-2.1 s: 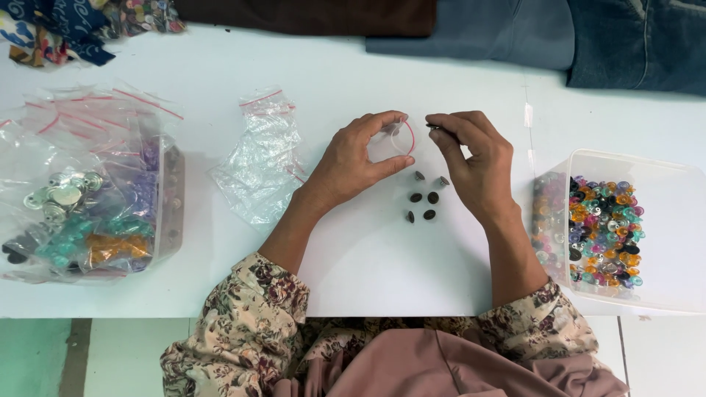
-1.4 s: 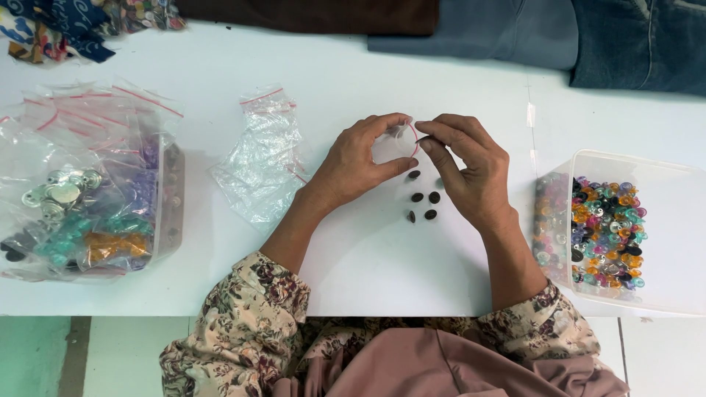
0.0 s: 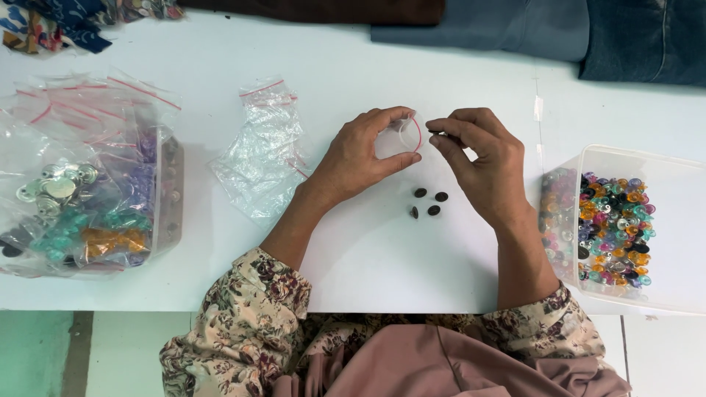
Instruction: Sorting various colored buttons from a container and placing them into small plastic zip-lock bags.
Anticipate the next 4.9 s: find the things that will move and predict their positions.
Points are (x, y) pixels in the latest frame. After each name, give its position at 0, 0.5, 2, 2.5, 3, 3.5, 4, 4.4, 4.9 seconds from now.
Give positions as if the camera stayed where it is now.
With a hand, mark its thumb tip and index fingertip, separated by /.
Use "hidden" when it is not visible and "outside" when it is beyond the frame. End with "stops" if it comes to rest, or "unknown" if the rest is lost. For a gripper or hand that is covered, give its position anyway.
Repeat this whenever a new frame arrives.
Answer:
small clear zip-lock bag: (398, 137) (399, 138) (401, 140) (404, 144) (400, 142) (398, 137) (409, 149) stops
dark round button: (420, 192) (420, 192) (444, 143) hidden hidden hidden hidden hidden hidden
left hand: (418, 160)/(411, 114) (419, 162)/(412, 116) (419, 164)/(414, 118) (422, 168)/(418, 120) (420, 165)/(414, 117) (417, 160)/(411, 112) (427, 174)/(424, 125) (429, 176)/(426, 129) (432, 171)/(433, 126)
right hand: (435, 137)/(432, 123) (429, 138)/(428, 121) (444, 150)/(443, 137) (438, 143)/(434, 130) (446, 149)/(446, 142) (405, 229)/(397, 219) (444, 161)/(438, 152) (445, 155)/(437, 148) (458, 134)/(453, 123)

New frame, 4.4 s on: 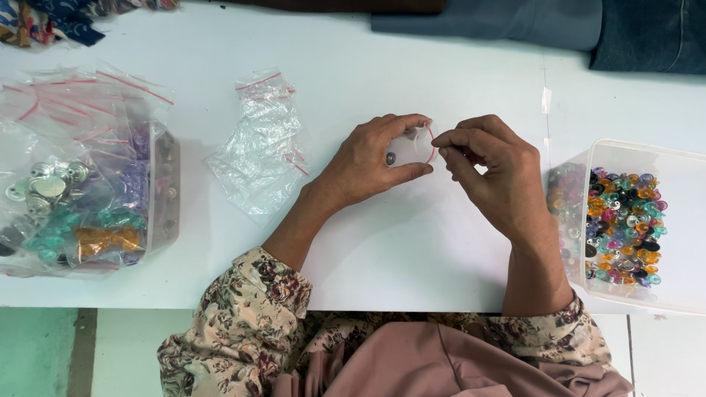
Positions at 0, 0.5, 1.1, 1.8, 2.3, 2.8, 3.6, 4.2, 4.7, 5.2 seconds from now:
small clear zip-lock bag: (410, 146) (412, 145) (412, 140) (442, 118) (446, 124) (431, 129) (420, 119) (418, 127) (420, 130) (422, 131)
left hand: (430, 172)/(427, 123) (433, 168)/(434, 120) (417, 127)/(439, 109) (423, 152)/(419, 111) (430, 147)/(428, 130) (417, 134)/(414, 128) (411, 130)/(411, 125) (417, 134)/(412, 135) (417, 134)/(413, 141) (423, 140)/(416, 143)
right hand: (447, 151)/(438, 144) (460, 129)/(455, 118) (407, 156)/(411, 144) (422, 130)/(421, 141) (424, 137)/(427, 125) (418, 136)/(418, 136) (416, 140)/(418, 132) (433, 130)/(431, 127) (415, 134)/(416, 131) (444, 117)/(438, 121)

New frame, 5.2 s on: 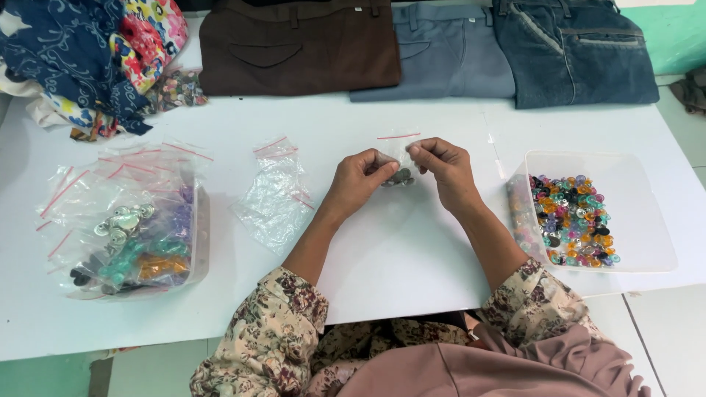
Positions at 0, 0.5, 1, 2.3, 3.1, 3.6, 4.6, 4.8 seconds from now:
small clear zip-lock bag: (398, 160) (405, 163) (402, 159) (403, 163) (406, 172) (392, 168) (94, 221) (75, 229)
left hand: (399, 165)/(396, 170) (410, 164)/(404, 171) (399, 158)/(398, 163) (402, 161)/(398, 166) (404, 165)/(402, 164) (389, 151)/(388, 148) (97, 265)/(8, 253) (111, 269)/outside
right hand: (412, 148)/(409, 152) (412, 150)/(411, 157) (386, 174)/(390, 171) (400, 163)/(403, 160) (409, 161)/(407, 162) (397, 177)/(399, 174) (71, 221)/(64, 219) (71, 277)/(88, 247)

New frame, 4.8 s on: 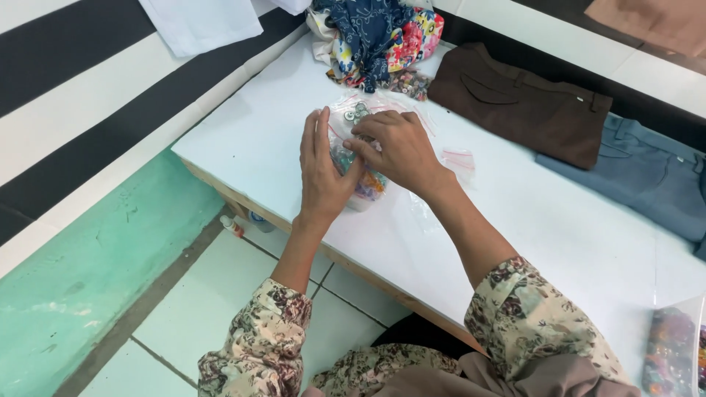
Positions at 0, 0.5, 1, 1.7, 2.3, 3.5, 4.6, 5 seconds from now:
small clear zip-lock bag: (357, 115) (383, 114) hidden hidden hidden hidden hidden hidden
shiny metal button: hidden hidden hidden hidden hidden hidden outside (632, 258)
shiny metal button: hidden hidden hidden hidden hidden hidden outside (686, 300)
left hand: (363, 150)/(323, 105) (397, 137)/(360, 109) unknown
right hand: (348, 138)/(356, 130) (633, 168)/(630, 148) outside outside outside outside outside (702, 306)/(702, 294)

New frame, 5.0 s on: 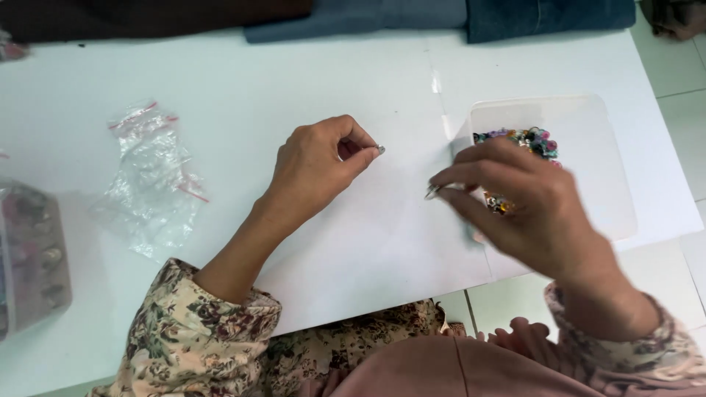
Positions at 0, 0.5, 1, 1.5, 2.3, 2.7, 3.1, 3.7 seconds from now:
shiny metal button: (381, 149) (328, 151) (329, 151) (330, 150) (330, 150) (330, 150) (330, 150) hidden
shiny metal button: (431, 192) (346, 155) (350, 148) (354, 141) (354, 141) (354, 141) (354, 141) hidden
small metallic button: hidden hidden hidden hidden hidden hidden (536, 165) (365, 164)
left hand: (374, 152)/(370, 157) (318, 153)/(315, 149) (361, 136)/(361, 128) (474, 162)/(488, 173) (474, 166)/(477, 169) (476, 161)/(483, 161) (536, 155)/(533, 154) (363, 168)/(364, 166)
right hand: (447, 192)/(440, 178) (356, 156)/(353, 150) (376, 167)/(369, 154) (540, 176)/(526, 172) (534, 198)/(523, 186) (528, 204)/(519, 188) (536, 178)/(530, 172) (411, 208)/(405, 201)

